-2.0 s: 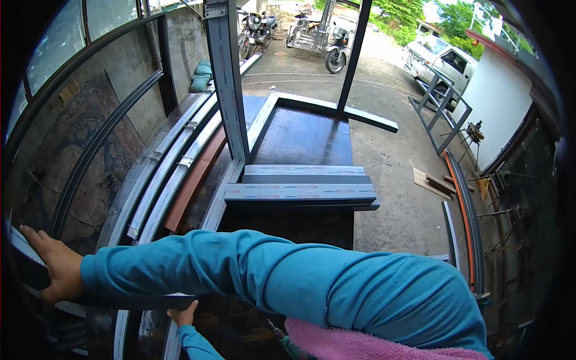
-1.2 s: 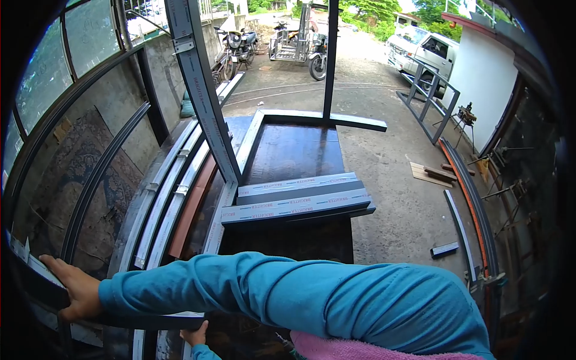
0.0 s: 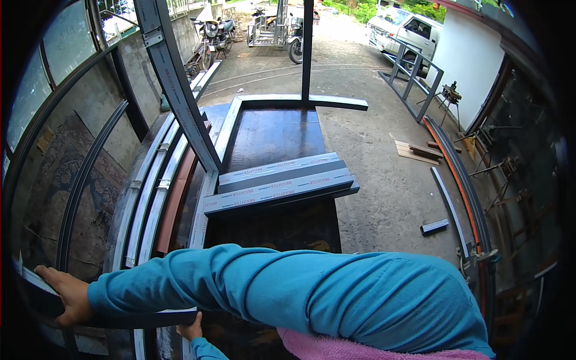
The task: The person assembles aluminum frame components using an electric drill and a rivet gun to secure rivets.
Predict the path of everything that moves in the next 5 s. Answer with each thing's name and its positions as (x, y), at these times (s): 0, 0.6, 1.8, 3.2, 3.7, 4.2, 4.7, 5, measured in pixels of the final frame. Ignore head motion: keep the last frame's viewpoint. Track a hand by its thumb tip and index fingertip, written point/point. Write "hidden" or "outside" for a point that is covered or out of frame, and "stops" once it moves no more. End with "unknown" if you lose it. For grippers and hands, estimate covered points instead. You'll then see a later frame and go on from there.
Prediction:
right hand: (66, 323)/(38, 271) (66, 322)/(39, 272) (66, 321)/(39, 271) (302, 328)/(283, 318) (317, 353)/(292, 337) (317, 336)/(301, 321) (320, 357)/(300, 336) (329, 353)/(303, 330)

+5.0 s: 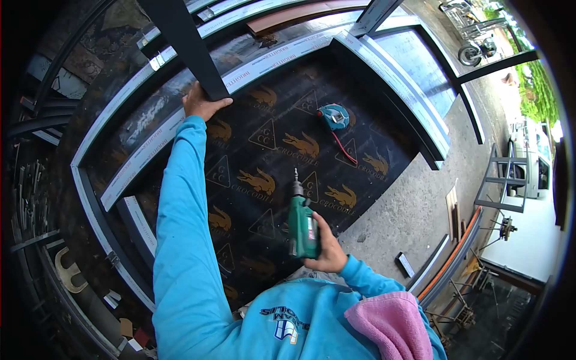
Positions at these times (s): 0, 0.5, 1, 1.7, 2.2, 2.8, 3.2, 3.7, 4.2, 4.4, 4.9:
green electric drill: (303, 229) (379, 168) (310, 139) (311, 134) (319, 32) (281, 53) (281, 53) (280, 53) stops
left hand: (227, 100)/(205, 78) (225, 100)/(205, 79) (228, 102)/(216, 93) (231, 101)/(218, 97) stops
right hand: (308, 260)/(317, 212) (405, 214)/(375, 159) (336, 135)/(304, 139) (330, 134)/(308, 135) (342, 27)/(316, 38) (291, 47)/(278, 59) (292, 47)/(278, 59) (291, 48)/(277, 60) (289, 48)/(278, 61) stops

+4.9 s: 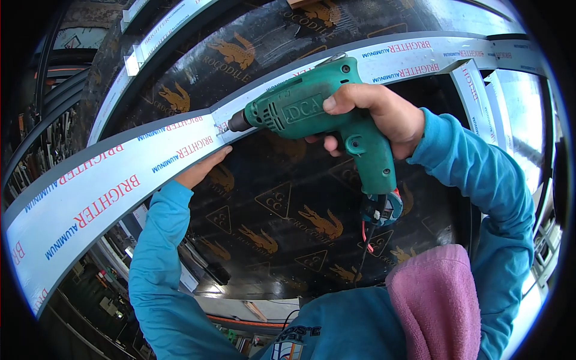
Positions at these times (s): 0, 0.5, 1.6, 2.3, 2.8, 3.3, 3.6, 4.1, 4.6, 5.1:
green electric drill: (309, 105) (295, 114) (294, 283) (305, 263) stops
hand rivet gun: hidden hidden (195, 263) (195, 263) (195, 263) (201, 253) (204, 247) (290, 347) (365, 326) (335, 325)
small cardboard box: (146, 282) (146, 282) (146, 282) (146, 282) (144, 281) (140, 291) (137, 299) (197, 298) (199, 273) (199, 273)
left hand: (228, 153)/(217, 133) (227, 153)/(218, 129) (220, 159)/(181, 122) (211, 304)/(200, 301) (153, 276)/(148, 273) unknown
right hand: (327, 107)/(309, 122) (310, 122)/(295, 126) (311, 295)/(302, 271) (320, 269)/(320, 250) (221, 307)/(210, 298) unknown

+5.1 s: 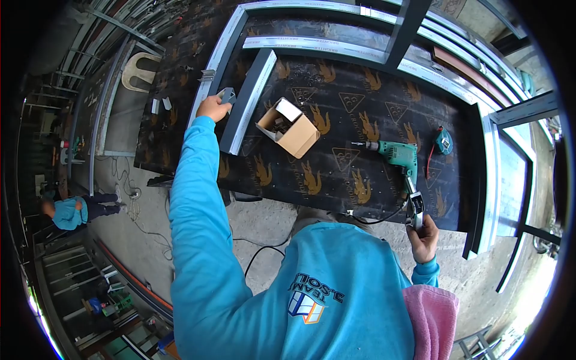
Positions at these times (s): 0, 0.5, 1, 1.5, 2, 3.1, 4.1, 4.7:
hand rivet gun: (415, 207) (368, 202) (341, 206) (328, 176) (339, 161) (435, 97) (418, 83) (419, 83)
small dark metal bracket: (227, 95) (221, 107) stops
blind rivet: hidden hidden hidden (280, 103) (304, 105) (427, 67) (405, 60) hidden
left hand: (229, 105)/(222, 105) (279, 124)/(282, 124) (288, 125)/(288, 127) (279, 103)/(278, 102) (292, 96)/(299, 96) (409, 69)/(402, 62) (395, 73)/(389, 64) (397, 73)/(389, 65)
right hand: (410, 228)/(415, 227) (355, 224)/(358, 221) (331, 228)/(336, 227) (315, 187)/(322, 174) (339, 166)/(332, 158) (439, 92)/(431, 96) (415, 76)/(407, 80) (421, 92)/(411, 95)

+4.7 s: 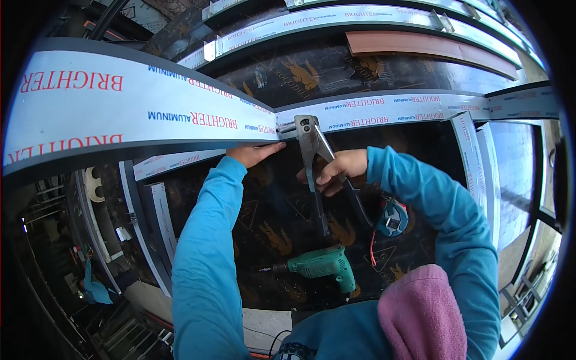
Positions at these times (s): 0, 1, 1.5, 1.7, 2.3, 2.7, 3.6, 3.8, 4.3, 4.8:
green electric drill: (320, 264) (320, 264) (320, 264) (320, 264) (320, 264) (328, 259) (356, 263) (444, 162) (363, 117) (356, 117)
hand rivet gun: (317, 162) (311, 168) (437, 278) (407, 341) (433, 247) (431, 250) (425, 259) stops
left hand: (283, 148)/(273, 129) (282, 148)/(270, 130) (280, 147)/(269, 122) (274, 147)/(265, 116) (276, 149)/(254, 111) (275, 154)/(252, 115) (228, 186)/(209, 166) (271, 153)/(255, 124) (280, 149)/(267, 129) (280, 149)/(269, 132)
right hand: (322, 181)/(314, 182) (337, 215)/(299, 210) (404, 348)/(414, 325) outside (379, 284)/(397, 273) (341, 275)/(345, 251) (376, 288)/(366, 249) (480, 206)/(429, 161) (385, 118)/(361, 122) (378, 116)/(356, 123)

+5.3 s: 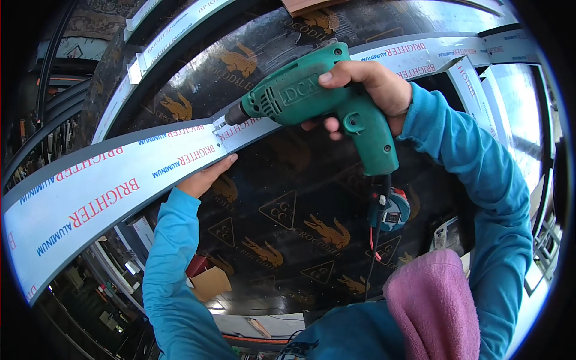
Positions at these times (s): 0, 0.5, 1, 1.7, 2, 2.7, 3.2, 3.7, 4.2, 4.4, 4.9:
green electric drill: (306, 90) (301, 89) (315, 95) (325, 125) (287, 329) (294, 322) (307, 335) stops
hand rivet gun: (440, 236) (440, 236) (440, 236) (440, 236) (440, 236) (440, 236) (441, 232) (444, 278) (393, 349) (352, 347) (277, 357)
small cardboard box: (207, 279) (207, 279) (207, 279) (207, 279) (207, 279) (202, 286) (205, 262) (195, 297) (177, 315) (174, 319) (174, 319)
blind rivet: hidden hidden hidden hidden hidden hidden hidden hidden hidden (163, 305) (164, 337)
left hand: (233, 159)/(223, 140) (234, 160)/(223, 141) (235, 159)/(223, 140) (234, 161)/(219, 136) (231, 162)/(196, 129) (188, 298)/(188, 294) (196, 266)/(193, 260) (183, 293)/(180, 290) (176, 303)/(172, 298) (165, 305)/(163, 302) (163, 337)/(163, 336)
right hand: (322, 81)/(301, 100) (317, 83)/(299, 105) (314, 94)/(296, 110) (348, 103)/(316, 111) (360, 257)/(335, 233) (334, 290)/(340, 274) (414, 266)/(430, 259) (430, 323)/(430, 320) outside outside outside

